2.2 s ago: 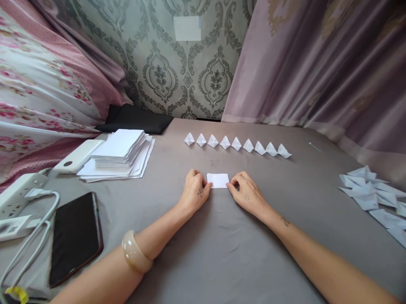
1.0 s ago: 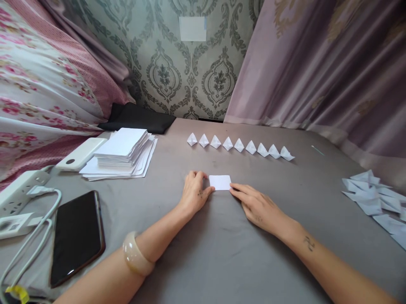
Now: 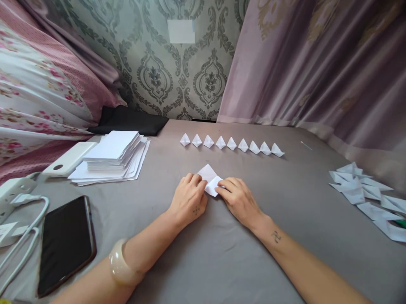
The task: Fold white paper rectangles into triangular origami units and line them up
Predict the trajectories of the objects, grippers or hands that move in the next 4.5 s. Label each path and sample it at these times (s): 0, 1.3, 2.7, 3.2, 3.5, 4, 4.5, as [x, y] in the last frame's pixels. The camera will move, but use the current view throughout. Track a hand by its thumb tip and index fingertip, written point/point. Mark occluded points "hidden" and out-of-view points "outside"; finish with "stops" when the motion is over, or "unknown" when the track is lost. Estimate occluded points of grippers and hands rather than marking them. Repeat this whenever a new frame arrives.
left hand: [203, 192]/[208, 190] [204, 185]/[204, 189] [205, 186]/[214, 184] [199, 182]/[205, 177] [195, 178]/[194, 179] [196, 191]/[204, 183] [196, 187]/[204, 189]
right hand: [221, 192]/[214, 191] [221, 183]/[222, 189] [222, 190]/[213, 187] [210, 199]/[207, 188] [209, 198]/[207, 187] [218, 190]/[209, 185] [223, 192]/[210, 185]

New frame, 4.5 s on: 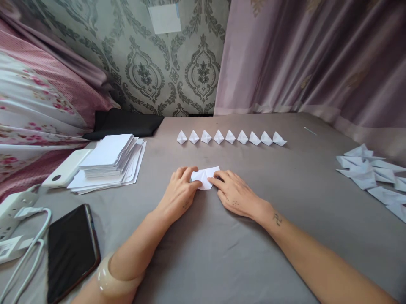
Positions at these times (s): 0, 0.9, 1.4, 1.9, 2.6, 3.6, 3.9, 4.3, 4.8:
left hand: [194, 186]/[203, 187] [207, 181]/[207, 184] [207, 181]/[205, 183] [207, 181]/[204, 177] [206, 179]/[203, 175] [207, 193]/[207, 186] [211, 206]/[205, 186] [205, 183]/[205, 185] [210, 188]/[212, 191]
right hand: [222, 188]/[209, 183] [230, 193]/[213, 193] [231, 193]/[214, 192] [229, 194]/[211, 192] [227, 191]/[211, 193] [224, 192]/[209, 192] [223, 193]/[209, 194] [216, 199]/[207, 195] [228, 180]/[218, 181]

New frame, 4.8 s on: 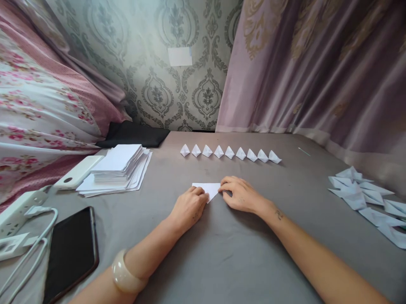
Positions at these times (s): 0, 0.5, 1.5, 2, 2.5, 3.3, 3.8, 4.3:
left hand: [208, 199]/[210, 202] [203, 192]/[205, 195] [203, 192]/[203, 184] [204, 192]/[203, 185] [204, 193]/[202, 185] [204, 192]/[203, 183] [205, 189]/[204, 188] [206, 189]/[206, 190]
right hand: [225, 192]/[216, 192] [215, 188]/[212, 183] [216, 187]/[213, 181] [213, 191]/[209, 186] [213, 191]/[209, 187] [213, 191]/[207, 182] [213, 191]/[211, 189] [213, 189]/[211, 191]

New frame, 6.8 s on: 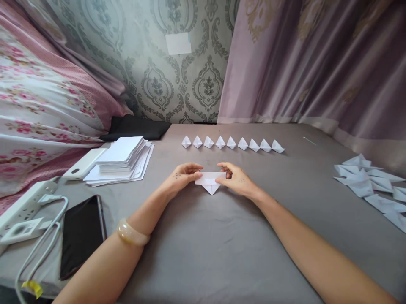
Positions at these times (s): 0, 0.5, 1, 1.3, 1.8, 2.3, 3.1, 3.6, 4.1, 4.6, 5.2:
small white folded paper: [211, 181] [211, 176] [211, 177] [212, 176] [211, 177] [211, 177] [212, 176] [210, 175] [210, 176] [212, 176] [217, 167]
left hand: [204, 174]/[204, 169] [203, 176]/[202, 178] [203, 181]/[202, 185] [203, 179]/[199, 182] [200, 178]/[197, 182] [200, 177]/[196, 183] [201, 179]/[211, 179] [206, 184]/[211, 184] [198, 188]/[204, 188] [206, 181]/[207, 182] [209, 174]/[211, 178]
right hand: [218, 180]/[217, 167] [220, 175]/[218, 177] [221, 181]/[220, 185] [222, 179]/[221, 182] [223, 177]/[228, 183] [222, 178]/[230, 184] unknown

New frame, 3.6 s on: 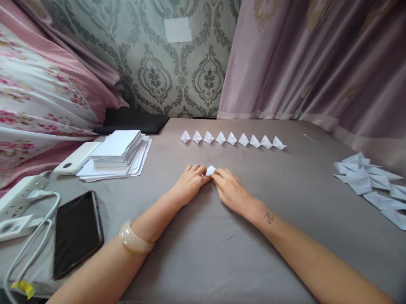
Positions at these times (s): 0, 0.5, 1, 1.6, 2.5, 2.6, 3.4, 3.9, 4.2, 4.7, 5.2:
small white folded paper: [211, 171] [211, 173] [213, 172] [219, 163] [211, 177] [211, 177] [216, 181] [216, 181] [215, 181] [212, 179] [216, 186]
left hand: [206, 180]/[211, 180] [198, 185]/[204, 185] [207, 177]/[207, 178] [211, 170]/[212, 174] [208, 169]/[214, 167] [210, 170]/[214, 165] [217, 178]/[221, 167] [218, 178]/[219, 165] [210, 167]/[213, 174] [212, 170]/[212, 176] [216, 175]/[217, 170]
right hand: [219, 180]/[210, 178] [214, 185]/[212, 177] [226, 183]/[222, 181] [221, 163]/[222, 159] [218, 180]/[212, 165] [218, 180]/[213, 163] [218, 172]/[217, 174] [220, 172]/[216, 171] [218, 178]/[211, 176] [213, 179]/[206, 178] [220, 171]/[214, 172]

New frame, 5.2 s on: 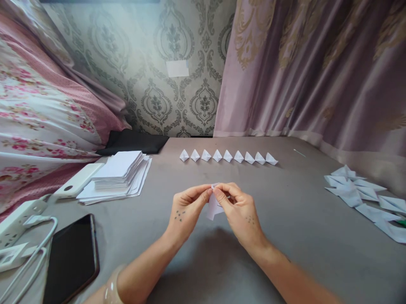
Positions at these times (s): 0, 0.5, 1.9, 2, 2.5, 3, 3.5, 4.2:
small white folded paper: [214, 203] [211, 204] [207, 211] [206, 210] [207, 208] [210, 215] [224, 206] [215, 200]
left hand: [213, 193]/[214, 188] [212, 190]/[213, 189] [207, 188]/[209, 192] [206, 188]/[208, 192] [209, 188]/[210, 190] [212, 192]/[211, 195] [219, 205]/[227, 197] [214, 195]/[217, 193]
right hand: [217, 189]/[211, 190] [215, 192]/[209, 196] [213, 199]/[203, 185] [213, 199]/[201, 184] [216, 190]/[207, 190] [211, 194]/[210, 200] [222, 192]/[223, 196] [220, 193]/[221, 194]

